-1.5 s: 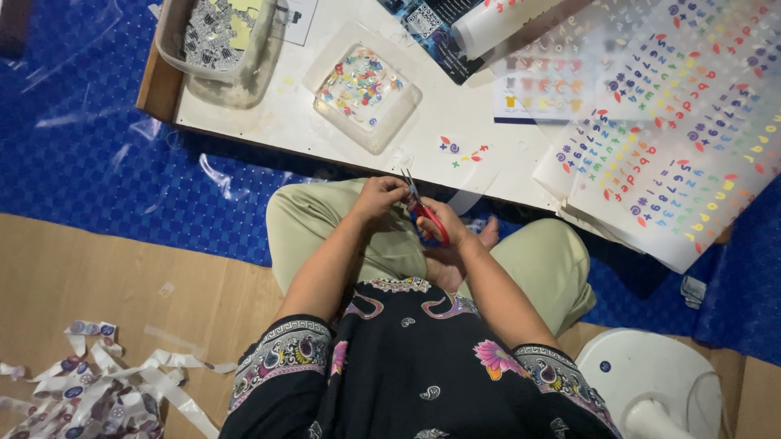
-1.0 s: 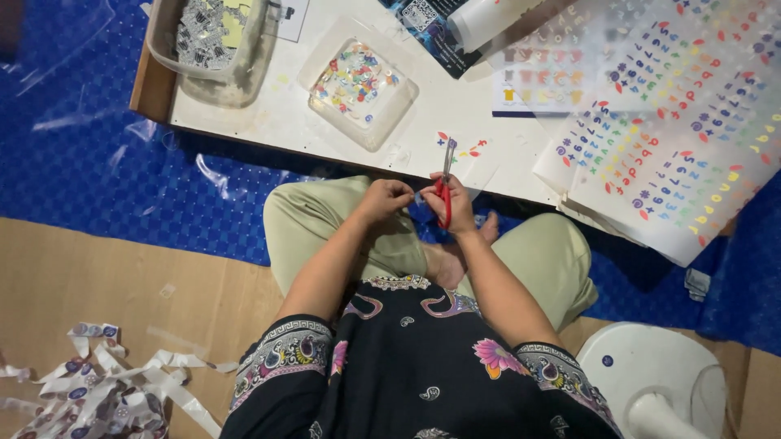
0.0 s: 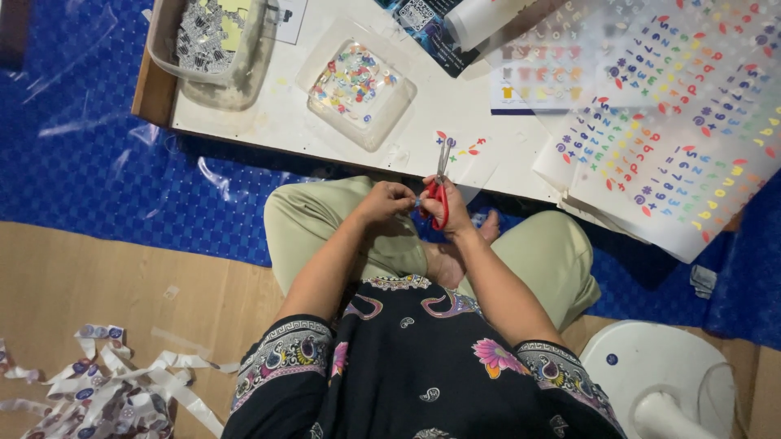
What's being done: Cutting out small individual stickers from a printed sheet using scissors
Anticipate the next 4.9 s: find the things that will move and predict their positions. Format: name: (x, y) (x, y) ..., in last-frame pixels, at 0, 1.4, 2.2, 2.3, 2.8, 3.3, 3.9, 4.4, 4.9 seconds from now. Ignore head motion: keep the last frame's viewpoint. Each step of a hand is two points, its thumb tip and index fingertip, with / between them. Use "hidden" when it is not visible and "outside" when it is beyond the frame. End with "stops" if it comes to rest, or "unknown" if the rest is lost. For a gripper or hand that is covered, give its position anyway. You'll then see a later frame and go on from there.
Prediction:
red-handled scissors: (441, 185) (442, 184) (418, 203) (417, 202) (417, 201) (416, 200) (415, 201) (416, 201) (443, 182)
tiny blue sticker cutout: (416, 201) (416, 193) (404, 179) stops
left hand: (412, 204)/(415, 203) (408, 191)/(411, 193) (400, 180)/(402, 181) stops
right hand: (422, 202)/(427, 181) (422, 197)/(430, 181) (405, 213)/(407, 206) (404, 212)/(406, 206) (404, 209)/(407, 206) (408, 208)/(408, 208) (405, 214)/(407, 213) (409, 215)/(407, 208) (421, 194)/(427, 176)

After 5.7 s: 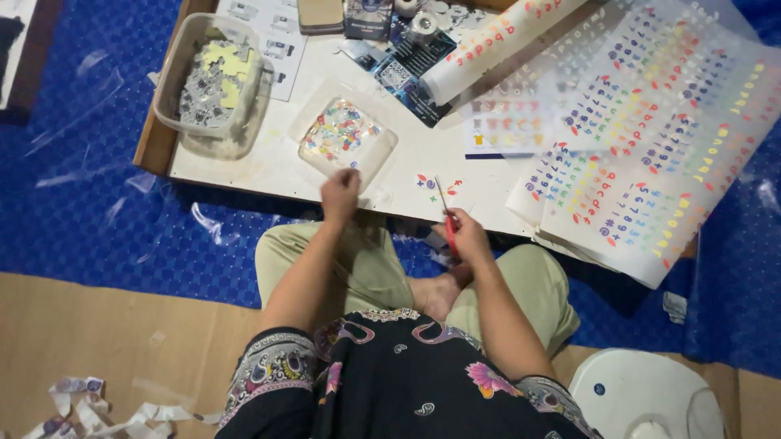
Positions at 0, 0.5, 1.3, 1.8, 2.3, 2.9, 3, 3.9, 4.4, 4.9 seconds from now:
red-handled scissors: (448, 218) (446, 226) (425, 226) (417, 230) (407, 238) (409, 238) (411, 237) (404, 248) stops
clear sticker piece with purple @ symbol: (430, 184) (399, 192) (412, 244) (412, 245) (403, 245) (403, 249) (408, 251) (381, 231) stops
left hand: (355, 176)/(355, 173) (388, 190)/(385, 187) (391, 236)/(389, 220) (389, 235)/(388, 230) (385, 239)/(379, 230) (389, 243)/(386, 240) (395, 250)/(392, 245) (370, 231)/(368, 232) stops
right hand: (433, 231)/(444, 215) (432, 240)/(440, 223) (414, 239)/(422, 218) (406, 240)/(412, 222) (396, 250)/(401, 229) (396, 246)/(402, 230) (398, 248)/(403, 230) (396, 260)/(394, 254) stops

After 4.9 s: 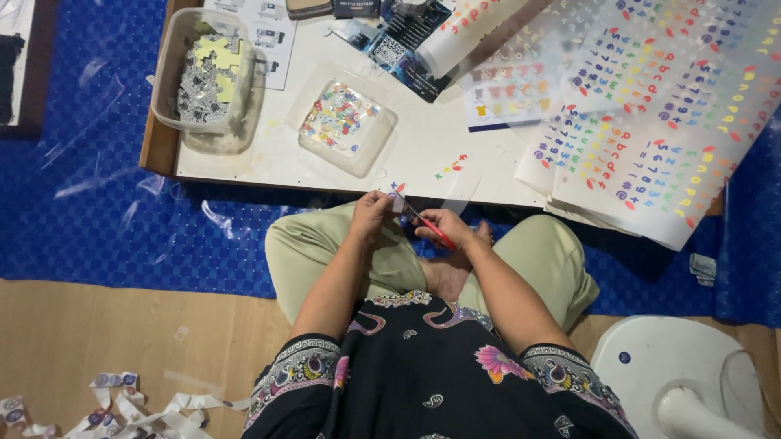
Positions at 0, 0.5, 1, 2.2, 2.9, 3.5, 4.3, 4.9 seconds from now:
left hand: (395, 196)/(390, 200) (398, 202)/(394, 205) (405, 211)/(405, 212) (399, 203)/(398, 205) (400, 206)/(397, 208) (401, 206)/(397, 209) stops

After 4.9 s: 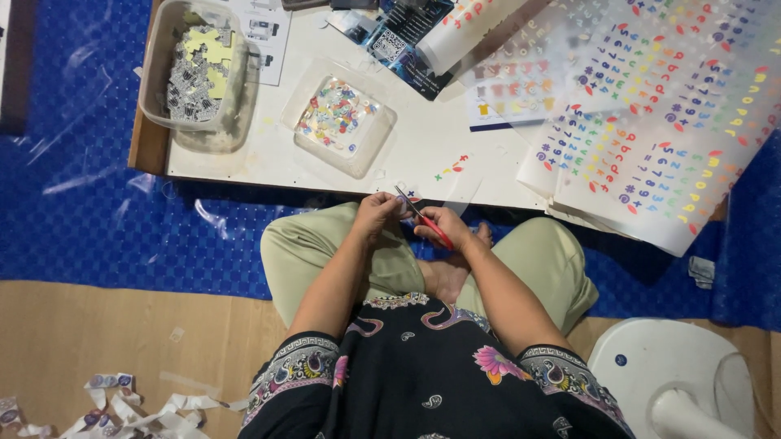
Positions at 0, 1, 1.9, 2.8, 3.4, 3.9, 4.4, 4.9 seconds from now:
clear sticker piece with purple @ symbol: (402, 200) (400, 198) (401, 199) (401, 200) (401, 203) (413, 212) (402, 196) (398, 194)
left hand: (404, 198)/(399, 203) (403, 198)/(398, 204) (400, 201)/(394, 206) (403, 203)/(398, 205) (400, 203)/(398, 202) (411, 216)/(414, 209) (394, 197)/(390, 201) (393, 194)/(386, 198)
right hand: (413, 232)/(417, 226) (414, 231)/(417, 224) (415, 231)/(419, 224) (416, 230)/(419, 224) (417, 230)/(418, 223) (419, 219)/(421, 201) (415, 221)/(417, 213) (404, 228)/(406, 223)

